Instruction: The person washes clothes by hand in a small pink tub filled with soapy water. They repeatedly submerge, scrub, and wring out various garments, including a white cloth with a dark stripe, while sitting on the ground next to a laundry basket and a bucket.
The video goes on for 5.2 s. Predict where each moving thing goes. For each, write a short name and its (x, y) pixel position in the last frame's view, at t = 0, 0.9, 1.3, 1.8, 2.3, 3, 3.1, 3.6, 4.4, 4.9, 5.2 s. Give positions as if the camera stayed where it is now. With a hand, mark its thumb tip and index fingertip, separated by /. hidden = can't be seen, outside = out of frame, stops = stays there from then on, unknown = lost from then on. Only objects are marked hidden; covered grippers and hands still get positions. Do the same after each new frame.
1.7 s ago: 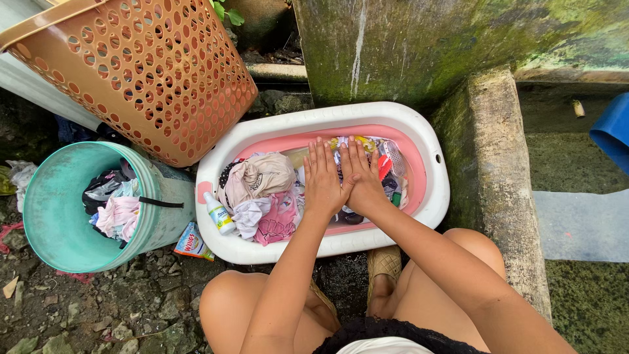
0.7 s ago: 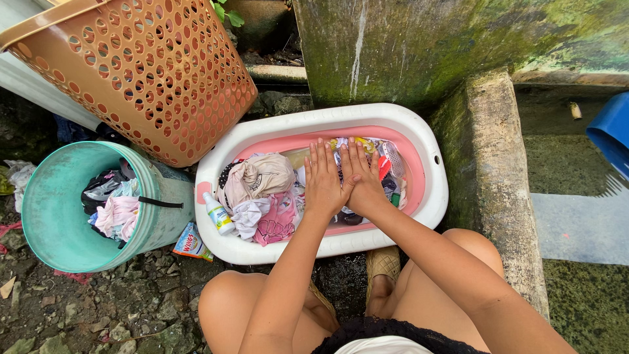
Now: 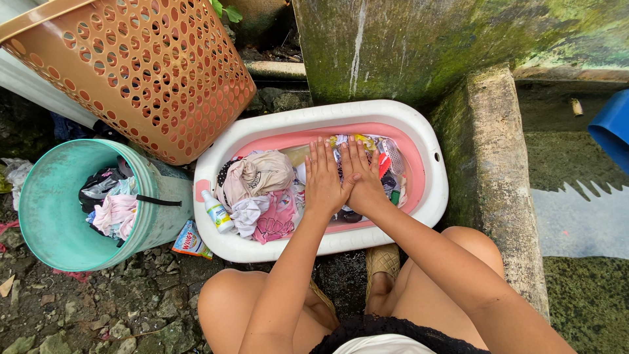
white garment with navy trim: hidden (309, 164) (319, 170) (333, 180) (342, 182) (338, 177) (337, 179) (355, 188) (327, 175) (331, 166) (331, 185)
left hand: (361, 173)/(325, 143) (322, 177)/(323, 162) (321, 185)/(322, 173) (326, 192)/(322, 168) (322, 190)/(312, 181) (315, 188)/(313, 185) (320, 195)/(314, 186) (319, 206)/(317, 205) (324, 195)/(318, 184) (310, 167)/(311, 169) (307, 175)/(304, 175)
right hand: (341, 178)/(346, 144) (338, 185)/(341, 163) (339, 196)/(341, 177) (341, 177)/(338, 175) (355, 170)/(352, 171) (324, 182)/(325, 170) (321, 189)/(322, 172) (329, 195)/(333, 196) (320, 150)/(327, 154) (341, 151)/(343, 152) (360, 178)/(346, 165)

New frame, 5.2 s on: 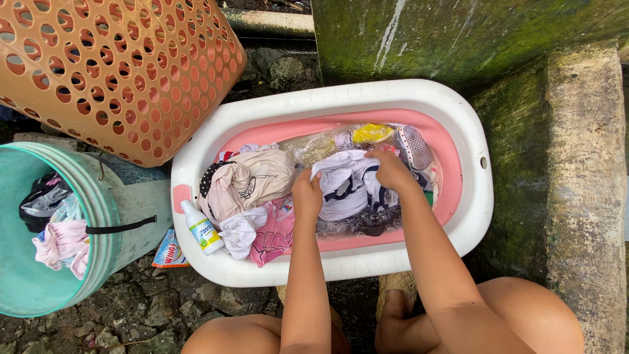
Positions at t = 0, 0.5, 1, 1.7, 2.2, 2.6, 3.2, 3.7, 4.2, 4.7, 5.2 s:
white garment with navy trim: (348, 183) (345, 175) (346, 179) (341, 174) (351, 178) (350, 185) (359, 180) (354, 181) (354, 192) (355, 191) (360, 200)
left hand: (318, 171)/(314, 170) (333, 193)/(328, 176) (344, 193)/(328, 184) (312, 150)/(321, 155) (343, 179)/(338, 175) (339, 181)/(325, 164) (360, 176)/(353, 177) (358, 177)/(354, 179) (338, 168)/(338, 170) (342, 187)/(340, 185) (360, 212)/(345, 176)
right hand: (382, 172)/(366, 154) (350, 199)/(347, 171) (342, 201)/(337, 168) (345, 188)/(338, 162) (358, 163)/(366, 175) (346, 162)/(353, 164) (353, 184)/(358, 164) (350, 194)/(358, 178) (344, 210)/(344, 206) (357, 184)/(359, 191) (359, 177)/(374, 173)

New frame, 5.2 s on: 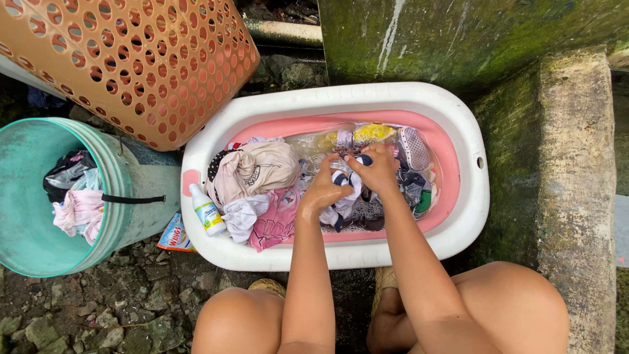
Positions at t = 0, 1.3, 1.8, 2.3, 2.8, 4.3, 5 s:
white garment with navy trim: (347, 182) (344, 184) (345, 189) (355, 167) (343, 180) (339, 181) (357, 172)
left hand: (347, 191)/(335, 160) (341, 174)/(341, 174) (345, 181)/(343, 181) (374, 201)/(340, 174) (354, 180)/(350, 183) (341, 179)/(339, 179) (369, 210)/(349, 195)
right hand: (348, 161)/(361, 159) (348, 169)/(347, 166) (356, 169)/(357, 169) (362, 145)/(368, 142) (363, 182)/(348, 158) (342, 176)/(350, 184) (380, 132)/(379, 151)

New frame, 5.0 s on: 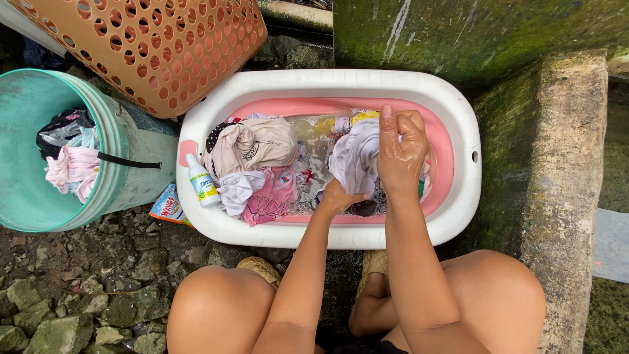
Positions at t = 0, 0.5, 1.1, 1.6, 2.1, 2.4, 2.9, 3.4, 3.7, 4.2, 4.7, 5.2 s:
white garment with navy trim: (358, 157) (343, 153) (329, 155) (345, 160) (341, 162) (349, 152) (319, 157) (327, 159) (327, 159) (336, 163) (345, 158) (353, 158)
left hand: (365, 198)/(347, 182) (354, 162)/(356, 159) (322, 141)/(325, 140) (344, 159)/(332, 150) (342, 143)/(341, 141) (350, 140)/(351, 128) (313, 147)/(325, 148) (336, 167)/(334, 166) (327, 165)/(328, 169) (307, 146)/(305, 143) (350, 169)/(334, 143) (315, 139)/(315, 144)
right hand: (385, 115)/(382, 135) (357, 182)/(358, 160) (322, 160)/(323, 144) (360, 148)/(361, 148) (356, 138)/(360, 138) (367, 156)/(357, 156) (323, 158)/(327, 159) (345, 155)/(351, 170) (336, 165)/(338, 172) (378, 141)/(375, 146) (362, 160)/(359, 143) (373, 151)/(375, 134)

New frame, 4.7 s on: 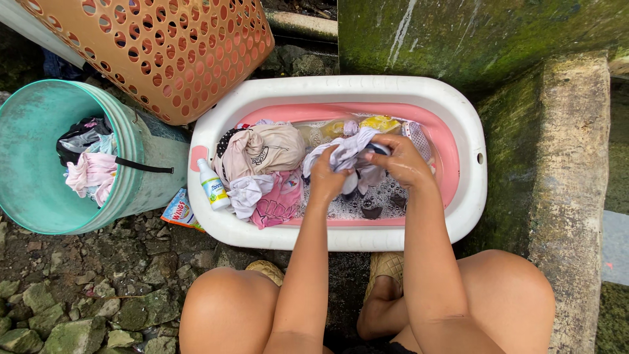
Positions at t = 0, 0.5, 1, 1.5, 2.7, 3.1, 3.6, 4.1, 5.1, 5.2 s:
white garment with navy trim: (350, 157) (358, 157) (359, 161) (334, 161) (353, 166) (321, 155) (330, 165) (333, 165) (357, 168) (359, 168)
left hand: (355, 168)/(339, 143) (320, 139)/(320, 144) (323, 144)/(307, 161) (336, 165)/(334, 167) (364, 156)/(356, 162) (295, 123)/(304, 132) (333, 153)/(339, 152) (330, 163)/(331, 171) (367, 175)/(353, 171) (365, 166)/(357, 168)
right hand: (367, 160)/(363, 142) (377, 150)/(379, 134) (427, 140)/(414, 139) (347, 154)/(341, 169) (351, 179)/(354, 147) (359, 167)/(358, 158) (328, 163)/(328, 166) (338, 152)/(337, 172) (351, 163)/(352, 143) (368, 162)/(362, 128)

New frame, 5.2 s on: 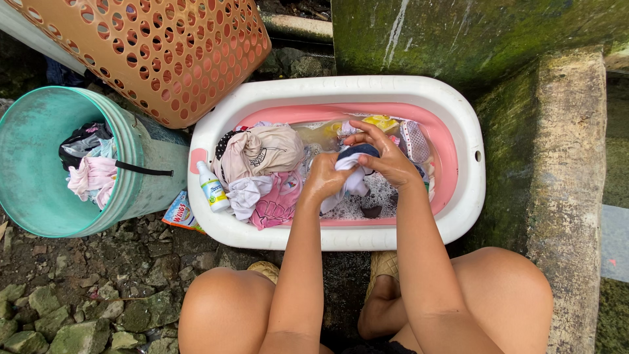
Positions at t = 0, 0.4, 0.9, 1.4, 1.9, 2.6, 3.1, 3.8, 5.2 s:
white garment with navy trim: (354, 167) (322, 160) (334, 167) (343, 166) (339, 169) (347, 173) (320, 171) (339, 177) (344, 179)
left hand: (359, 166)/(352, 168) (298, 143)/(289, 123) (325, 151)/(318, 162) (333, 159)/(323, 169) (316, 142)/(301, 138) (351, 167)/(349, 165) (299, 136)/(307, 139) (343, 166)/(339, 165) (363, 172)/(356, 160)
right hand: (361, 161)/(355, 128) (354, 166)/(353, 159) (345, 156)/(336, 167) (368, 144)/(359, 164) (376, 127)/(377, 152) (347, 174)/(350, 162) (342, 176)/(340, 168) (386, 128)/(369, 147) (353, 156)/(361, 162)

